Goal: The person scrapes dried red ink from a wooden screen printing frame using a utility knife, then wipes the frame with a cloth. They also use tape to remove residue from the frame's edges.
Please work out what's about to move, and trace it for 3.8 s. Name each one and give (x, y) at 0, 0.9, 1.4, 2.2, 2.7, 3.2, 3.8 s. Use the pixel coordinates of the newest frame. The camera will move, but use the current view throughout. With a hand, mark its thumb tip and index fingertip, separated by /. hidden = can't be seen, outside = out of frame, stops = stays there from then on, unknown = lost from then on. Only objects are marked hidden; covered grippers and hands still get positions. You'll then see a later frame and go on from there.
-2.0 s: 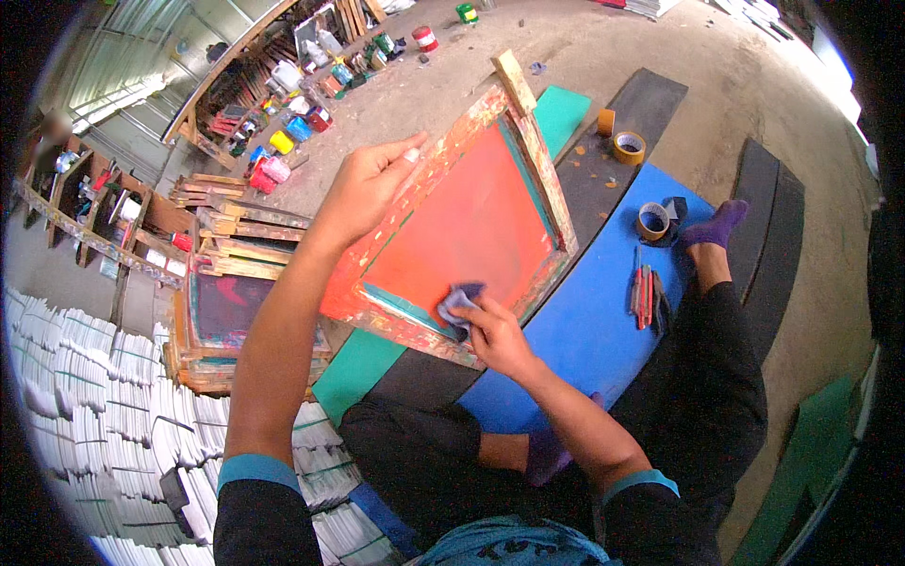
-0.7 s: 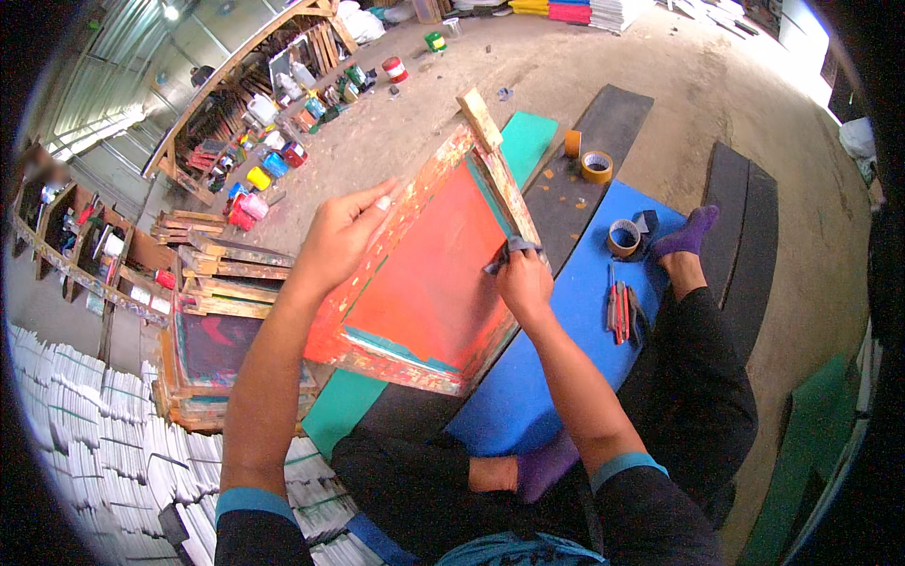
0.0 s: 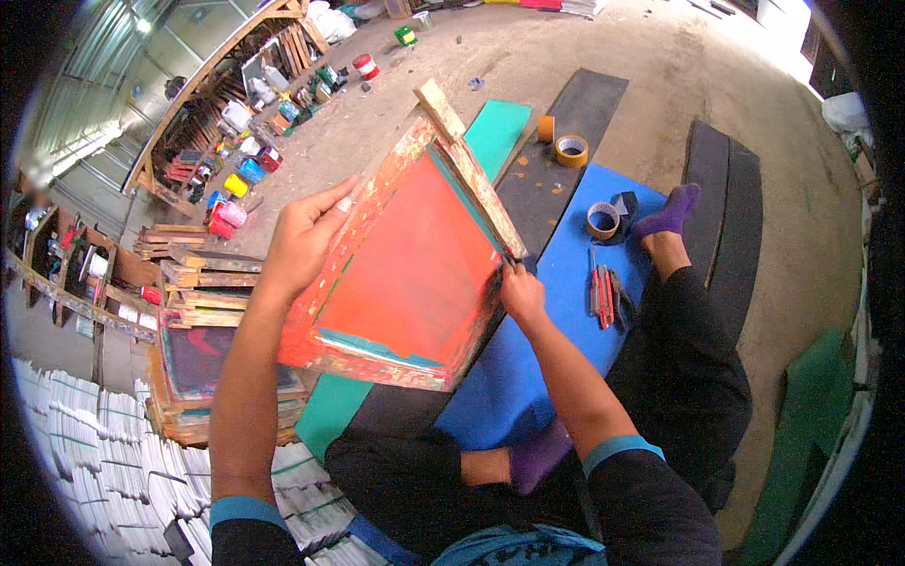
wooden screen printing frame with red mesh: (410, 262) (396, 273) (393, 277) stops
dark grey-blue wiping cloth: (512, 267) (491, 302) (446, 310) (471, 342) (474, 340) (456, 374) (478, 395)
left hand: (346, 202)/(353, 181) (350, 207)/(351, 184) (352, 213)/(360, 182) (351, 210)/(356, 185) (360, 206)/(361, 181) stops
right hand: (509, 278)/(507, 259) (489, 323)/(490, 321) (449, 338)/(447, 325) (478, 355)/(473, 347) (471, 353)/(465, 339) (464, 376)/(452, 365) (482, 394)/(473, 391)

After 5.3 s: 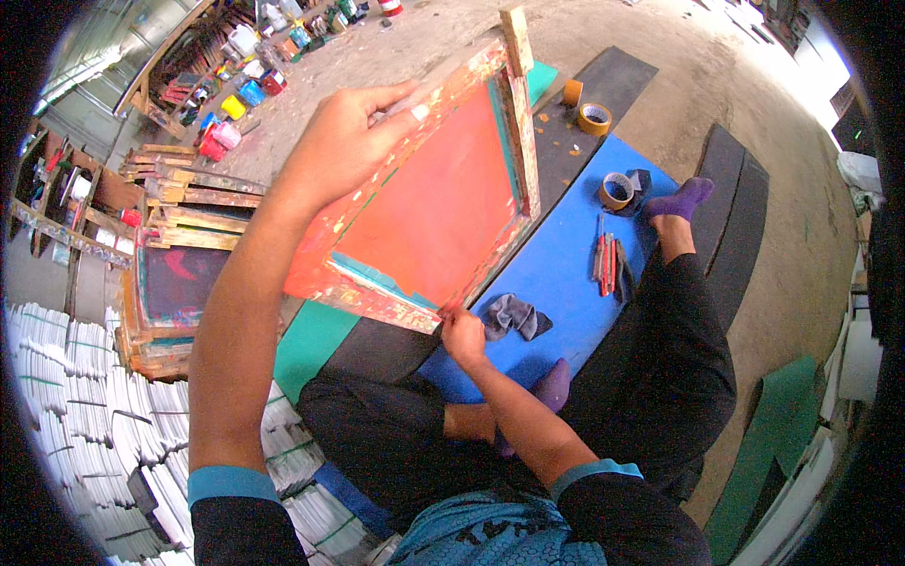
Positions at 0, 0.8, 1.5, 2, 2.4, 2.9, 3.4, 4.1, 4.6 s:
wooden screen printing frame with red mesh: (427, 202) (435, 197) (361, 163) (352, 171) (374, 187) (360, 200) (404, 218) (452, 251) (459, 249)
dark grey-blue wiping cloth: (515, 317) (542, 319) (468, 334) (514, 267) (495, 290) (552, 248) (568, 277) stops
left hand: (414, 116)/(411, 87) (437, 138)/(413, 97) (268, 137)/(269, 119) (229, 201)/(223, 183) (264, 238)/(264, 224) (264, 262)/(269, 254) (318, 284)/(322, 281) (449, 329)/(456, 344) (488, 355)/(482, 330)
right hand: (448, 313)/(448, 314) (513, 270)/(523, 272) (475, 337)/(461, 333) (518, 278)/(514, 268) (506, 296)/(500, 285) (551, 258)/(555, 239) (501, 276)/(514, 269) (511, 270)/(536, 245) (594, 212)/(608, 204)

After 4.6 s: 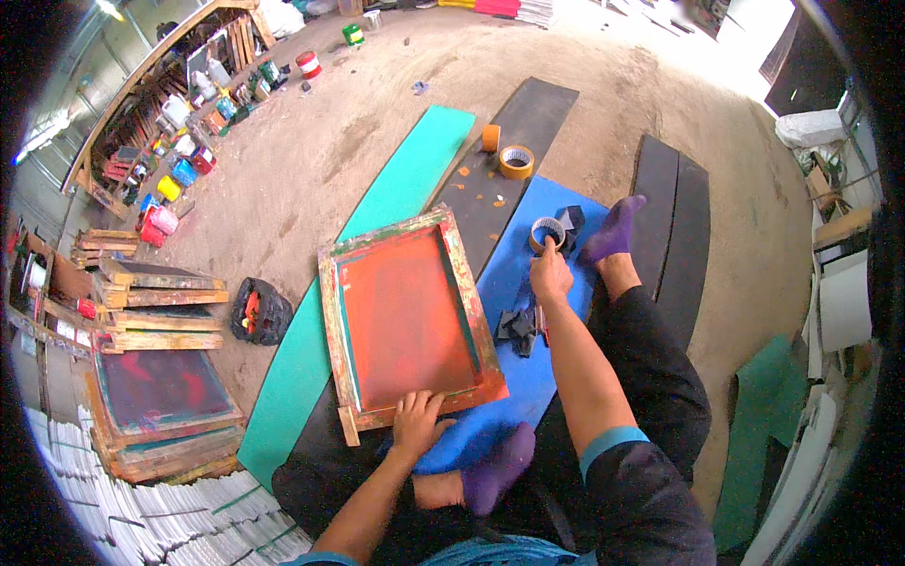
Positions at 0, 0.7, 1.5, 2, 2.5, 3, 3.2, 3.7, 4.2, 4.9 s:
dark grey-blue wiping cloth: (518, 330) (535, 334) (555, 339) (540, 321) (510, 347) (405, 325) (393, 326) stops
roll of brown packing tape: (546, 235) (520, 288) (570, 278) (563, 280) (546, 288) (499, 300) (464, 327) (374, 432) (330, 518) (336, 480)
left hand: (454, 419)/(443, 397) (466, 411)/(452, 401) (549, 322)/(557, 324) (540, 321)/(549, 329) (493, 321)/(510, 328) (406, 334)/(393, 337) (391, 326)/(424, 320) (304, 448)/(337, 386) (294, 560)/(293, 470) (304, 483)/(310, 435)
right hand: (535, 257)/(548, 246) (536, 308)/(535, 296) (567, 293)/(567, 297) (561, 298)/(564, 301) (545, 308)/(551, 308) (519, 320)/(510, 321) (503, 340)/(486, 342) (438, 441)/(428, 411) (383, 534)/(379, 519) (379, 501)/(367, 463)

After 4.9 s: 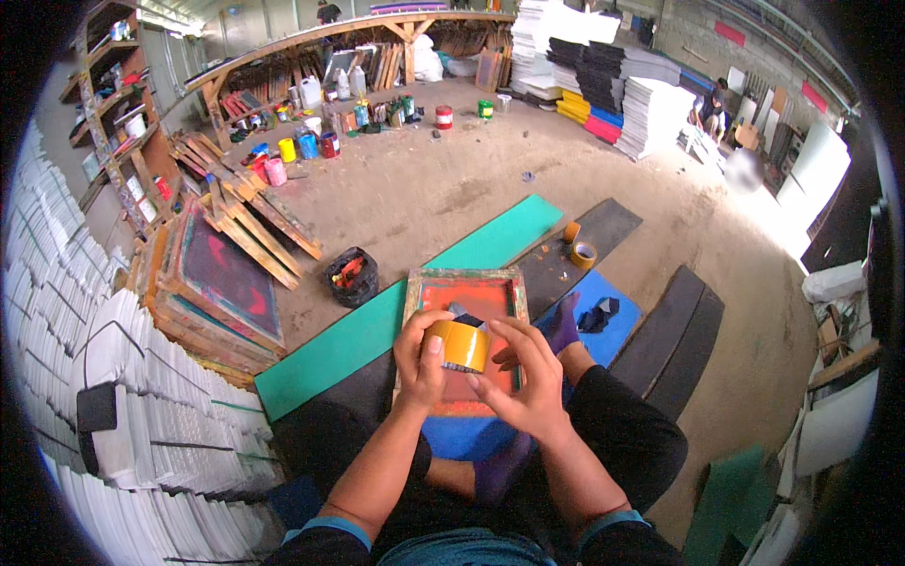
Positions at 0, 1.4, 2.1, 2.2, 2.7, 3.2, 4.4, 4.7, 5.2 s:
roll of brown packing tape: (457, 345) (486, 343) (480, 342) (484, 345) (485, 352) (489, 348) (484, 342) stops
left hand: (437, 336)/(447, 316) (481, 322)/(484, 319) (476, 322)/(479, 317) (478, 324)/(481, 320) (483, 330)/(486, 327) (484, 326)/(488, 325) (490, 336)/(481, 321) stops
right hand: (479, 369)/(500, 325) (491, 359)/(494, 350) (496, 354)/(494, 347) (491, 354)/(490, 351) (497, 365)/(496, 362) (500, 356)/(498, 357) (501, 357)/(499, 359) (503, 355)/(501, 358) (506, 353)/(511, 345)

